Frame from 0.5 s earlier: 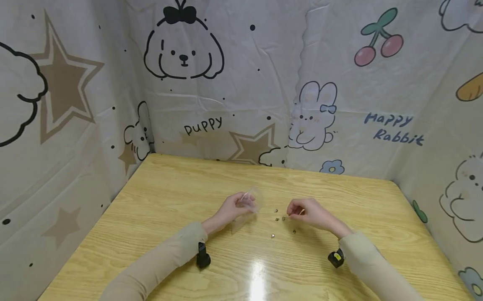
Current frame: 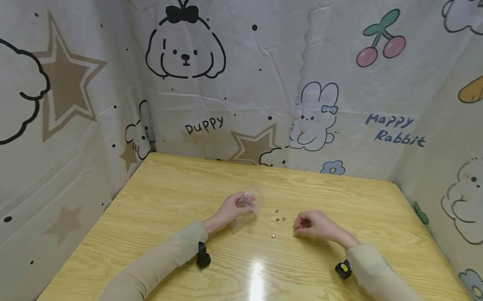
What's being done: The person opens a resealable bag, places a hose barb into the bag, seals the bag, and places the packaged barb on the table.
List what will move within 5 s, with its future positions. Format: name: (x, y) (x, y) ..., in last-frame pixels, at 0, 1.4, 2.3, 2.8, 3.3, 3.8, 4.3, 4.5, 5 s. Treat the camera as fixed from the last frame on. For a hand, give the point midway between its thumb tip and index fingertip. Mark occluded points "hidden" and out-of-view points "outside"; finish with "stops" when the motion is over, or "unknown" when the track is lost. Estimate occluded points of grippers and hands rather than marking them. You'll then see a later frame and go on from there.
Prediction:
small metal hose barb: (294, 232) (277, 202) hidden hidden hidden hidden hidden hidden hidden
small metal hose barb: (284, 219) (284, 219) (284, 219) (284, 219) (283, 219) (284, 211) (275, 195) (268, 191) (262, 190)
right hand: (294, 229) (276, 201) (265, 190) (282, 208) (282, 216) (284, 211) (274, 193) (267, 190) (261, 189)

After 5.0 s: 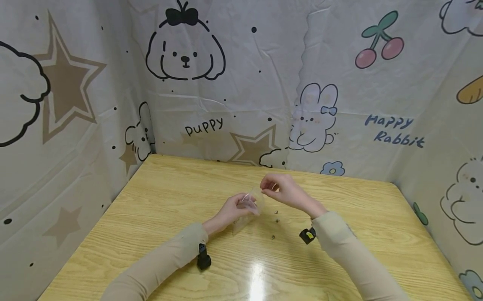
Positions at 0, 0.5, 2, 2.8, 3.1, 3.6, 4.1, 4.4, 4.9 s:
small metal hose barb: (277, 212) (277, 212) (278, 204) (266, 191) (261, 191) hidden hidden hidden hidden
right hand: (261, 190) (274, 192) (278, 203) (267, 190) (261, 191) (267, 192) (277, 213) stops

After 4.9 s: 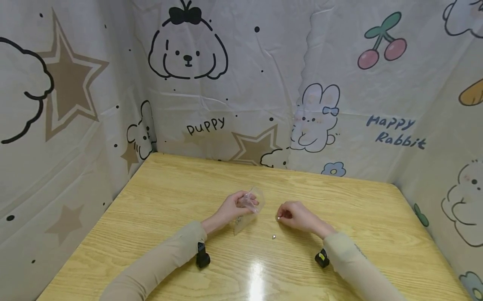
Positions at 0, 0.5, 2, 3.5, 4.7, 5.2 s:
small metal hose barb: (278, 217) (277, 200) hidden hidden hidden hidden
small metal hose barb: (274, 237) (274, 237) (274, 237) (278, 202) hidden hidden
right hand: (277, 216) (276, 199) (274, 210) (276, 201) (265, 193) (266, 201)

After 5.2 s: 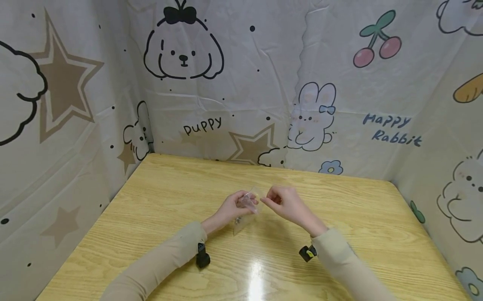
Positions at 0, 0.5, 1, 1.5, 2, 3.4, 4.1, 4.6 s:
clear resealable plastic bag: (247, 210) (251, 209) (254, 207) (255, 207) (254, 209) (260, 205) stops
left hand: (255, 202) (255, 200) (254, 191) (254, 192) (252, 190) (246, 187) (250, 189) (255, 191)
right hand: (264, 201) (265, 199) (267, 192) (267, 191) (263, 200) (276, 190) (271, 191) (267, 192)

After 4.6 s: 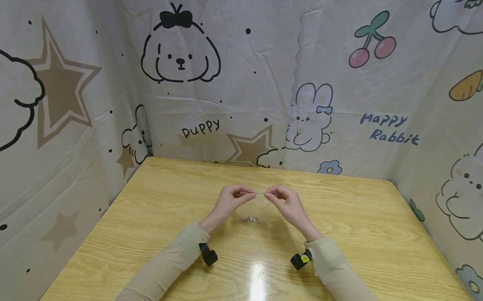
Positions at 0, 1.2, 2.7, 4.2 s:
right hand: (265, 193) (267, 192) (265, 205) (267, 212)

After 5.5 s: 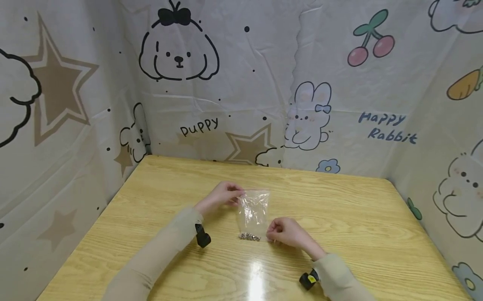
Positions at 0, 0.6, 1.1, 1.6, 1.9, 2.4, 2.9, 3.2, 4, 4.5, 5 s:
left hand: (243, 192) (246, 191) (247, 190) (247, 190) (244, 191) (239, 203) (239, 224) (240, 226) stops
right hand: (267, 233) (271, 228) (271, 228) (271, 228) (271, 224) (275, 202) (260, 189) (261, 191) (261, 192) (271, 193) (273, 195)

